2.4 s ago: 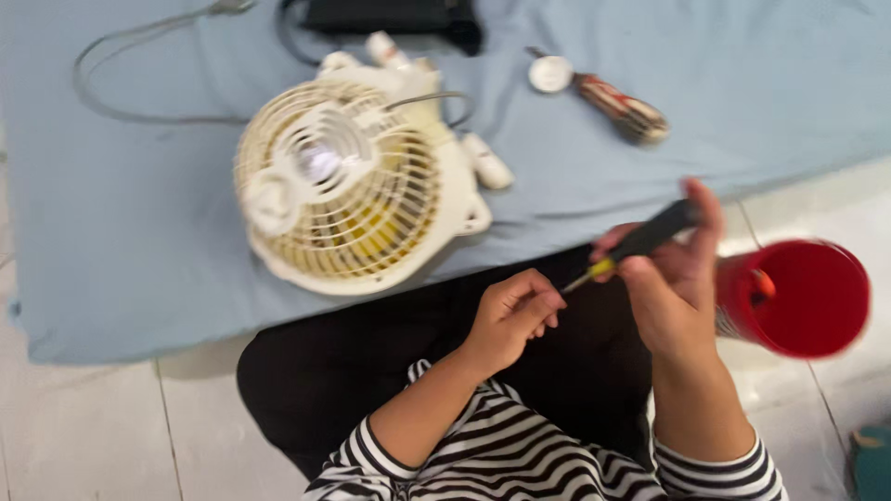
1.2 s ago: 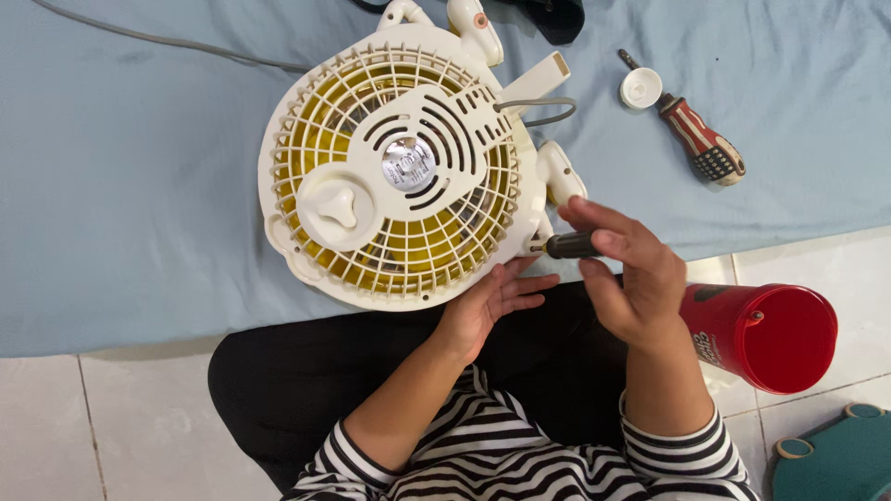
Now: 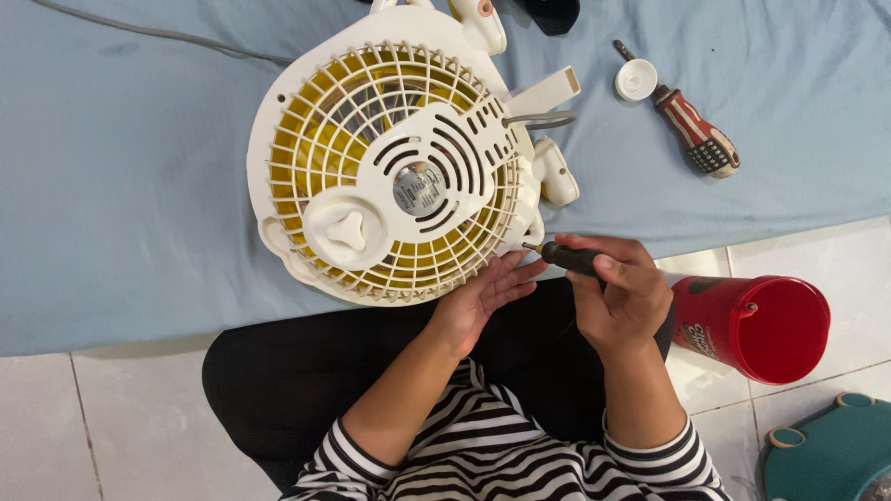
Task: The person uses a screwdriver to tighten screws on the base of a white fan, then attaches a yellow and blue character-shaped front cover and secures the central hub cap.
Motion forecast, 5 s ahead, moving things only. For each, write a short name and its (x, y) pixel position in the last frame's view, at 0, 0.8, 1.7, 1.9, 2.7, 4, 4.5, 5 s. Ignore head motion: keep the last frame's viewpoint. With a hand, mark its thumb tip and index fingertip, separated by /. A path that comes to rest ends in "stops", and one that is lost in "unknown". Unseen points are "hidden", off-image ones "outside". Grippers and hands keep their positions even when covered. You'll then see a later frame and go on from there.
white fan with yellow blades: (394, 167) (395, 161) (368, 151) (353, 121) (383, 133) (384, 143) stops
black and yellow screwdriver: (565, 257) (565, 256) (650, 272) (587, 291) (406, 328) (396, 327) (398, 335) (387, 333)
left hand: (492, 254)/(525, 248) (493, 251)/(523, 242) (401, 251)/(430, 251) (272, 262)/(297, 242) (373, 310)/(405, 285) (384, 312)/(414, 280) stops
right hand: (566, 263)/(599, 255) (565, 260)/(604, 262) (694, 276)/(741, 269) (621, 300)/(663, 278) (417, 331)/(431, 322) (399, 348)/(404, 329) (411, 349)/(402, 333) (394, 356)/(398, 347)

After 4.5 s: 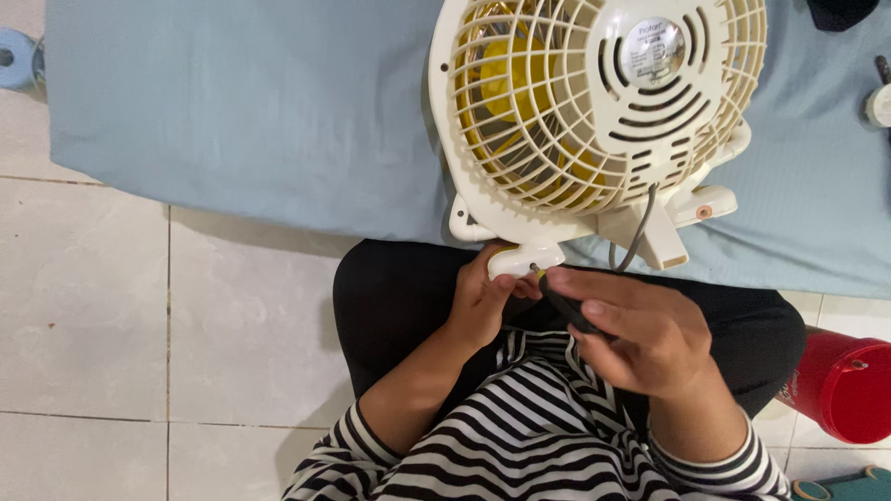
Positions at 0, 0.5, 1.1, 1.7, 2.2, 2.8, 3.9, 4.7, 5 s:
white fan with yellow blades: (596, 95) (593, 98) (596, 86) (594, 79) (594, 79) (593, 87) (567, 101) (564, 98) (573, 97)
black and yellow screwdriver: (562, 298) (547, 293) (550, 295) (544, 293) (541, 289) (540, 286) (766, 340) (679, 317) (670, 311)
left hand: (506, 277)/(529, 255) (505, 275)/(525, 252) (508, 263)/(527, 250) (499, 262)/(518, 240) (498, 256)/(515, 235) (499, 258)/(516, 243) (537, 292)/(553, 277) (572, 263)/(601, 256) (576, 266)/(604, 256)
right hand: (562, 316)/(581, 296) (539, 319)/(564, 310) (531, 312)/(562, 306) (569, 321)/(570, 307) (568, 319)/(571, 313) (566, 315)/(567, 302) (786, 349)/(820, 321) (658, 321)/(704, 294) (645, 321)/(685, 293)

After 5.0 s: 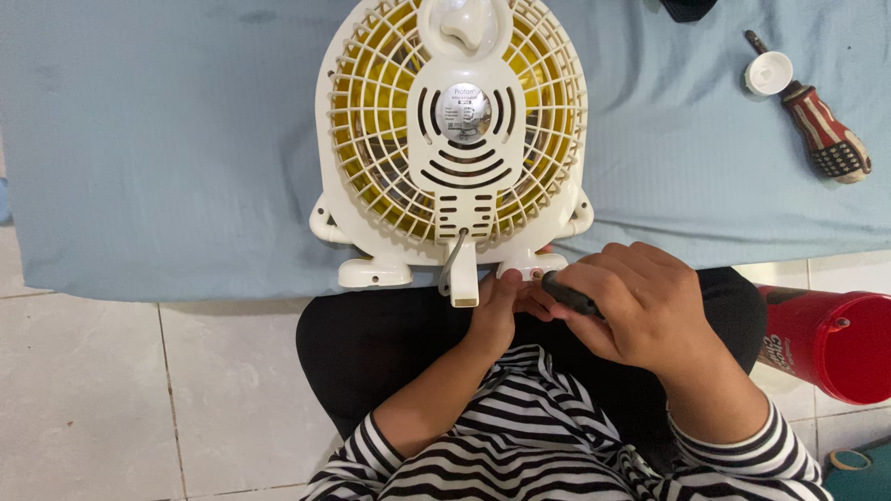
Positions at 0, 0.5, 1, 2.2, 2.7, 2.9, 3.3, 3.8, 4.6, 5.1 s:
right hand: (550, 305)/(567, 272) (585, 326)/(554, 301) (570, 322)/(560, 300) (542, 305)/(561, 286) (570, 320)/(553, 285) (561, 310)/(550, 285) (551, 305)/(564, 297) (557, 293)/(571, 280) (568, 314)/(541, 282) (550, 303)/(549, 275)

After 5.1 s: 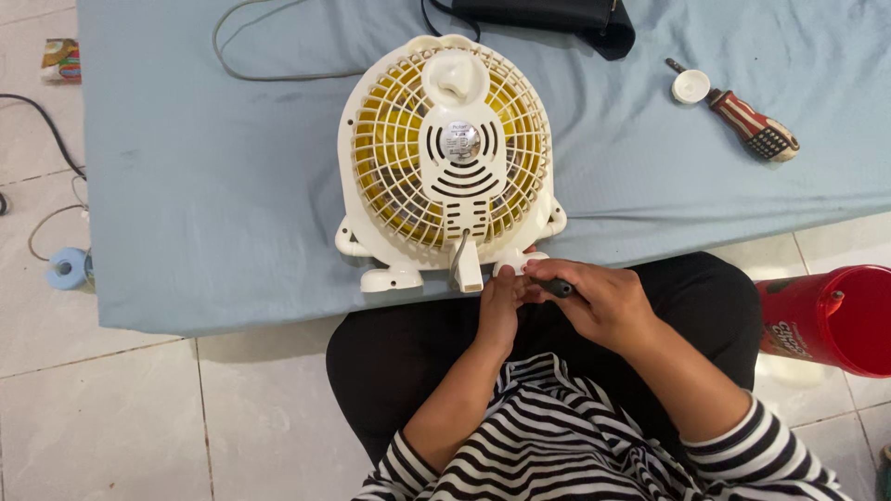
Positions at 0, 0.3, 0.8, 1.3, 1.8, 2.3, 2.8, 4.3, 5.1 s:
white fan with yellow blades: (447, 157) (446, 159) (445, 167) (434, 168) (433, 172) (431, 171) (431, 169) (425, 169) (422, 169)
black and yellow screwdriver: (551, 285) (549, 291) (659, 205) (596, 198) (590, 202) (580, 215) (580, 218) (574, 224) (573, 222)
left hand: (503, 263)/(532, 252) (502, 264)/(531, 251) (509, 267)/(537, 266) (517, 276)/(533, 266) (518, 281)/(533, 270) (518, 280)/(532, 269) (516, 282)/(529, 272) (512, 284)/(524, 273) (510, 286)/(522, 276)
right hand: (547, 289)/(540, 262) (540, 291)/(538, 267) (664, 216)/(711, 170) (593, 202)/(620, 168) (584, 209)/(609, 178) (577, 230)/(586, 208) (575, 229)/(589, 204) (582, 230)/(596, 210) (571, 228)/(603, 212)

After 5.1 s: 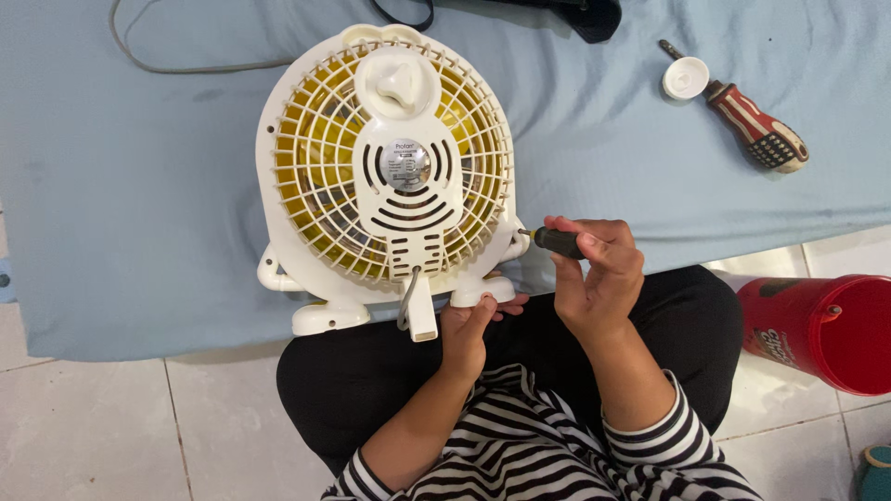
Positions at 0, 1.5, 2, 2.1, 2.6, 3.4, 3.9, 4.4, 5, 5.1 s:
white fan with yellow blades: (388, 166) (399, 165) (396, 166) (396, 166) (399, 166) (393, 172) (403, 170) (420, 168) (410, 167) (413, 164)
black and yellow screwdriver: (553, 241) (576, 228) (557, 232) (546, 233) (545, 238) (565, 241) (548, 257) (712, 214) (667, 249) (650, 243)
left hand: (489, 298)/(505, 284) (491, 289)/(512, 272) (491, 293)/(509, 273) (491, 293)/(509, 272) (493, 293)/(513, 278) (492, 296)/(504, 274) (485, 281)/(511, 280) (454, 297)/(485, 301) (310, 263)/(311, 267) (309, 271)/(288, 267)
right hand: (553, 244)/(586, 235) (591, 234)/(602, 214) (581, 239)/(571, 223) (567, 243)/(558, 226) (554, 250)/(539, 221) (553, 251)/(584, 220) (532, 273)/(528, 240) (678, 211)/(691, 180) (663, 249)/(675, 217) (642, 262)/(656, 225)

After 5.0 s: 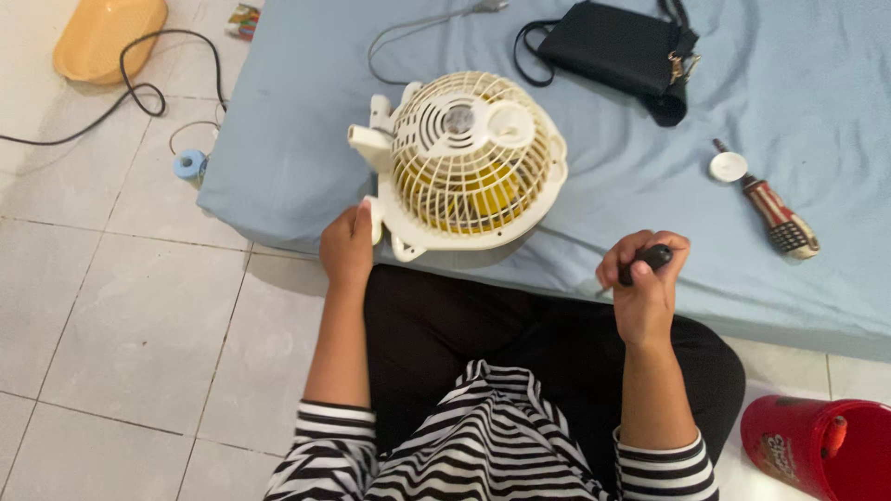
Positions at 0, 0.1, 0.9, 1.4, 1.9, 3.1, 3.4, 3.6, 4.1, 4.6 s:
white fan with yellow blades: (466, 164) (470, 158) (473, 171) (477, 168) (478, 165) (481, 157) stops
black and yellow screwdriver: (640, 266) (625, 249) (526, 228) (522, 226) (518, 229) (511, 215) (512, 219) (512, 223) (513, 230) (513, 232)
left hand: (366, 205)/(364, 212) (365, 206)/(350, 200) (487, 250)/(525, 252) (491, 247)/(528, 245) (494, 246)/(531, 248) (476, 245)/(514, 232) (474, 244)/(510, 233) stops
right hand: (636, 262)/(654, 244) (615, 260)/(635, 238) (524, 239)/(548, 214) (518, 238)/(539, 217) (521, 241)/(527, 214) (546, 233)/(536, 218) (533, 226)/(543, 227) (533, 236)/(538, 233) (541, 250)/(542, 243) (537, 253)/(535, 239)

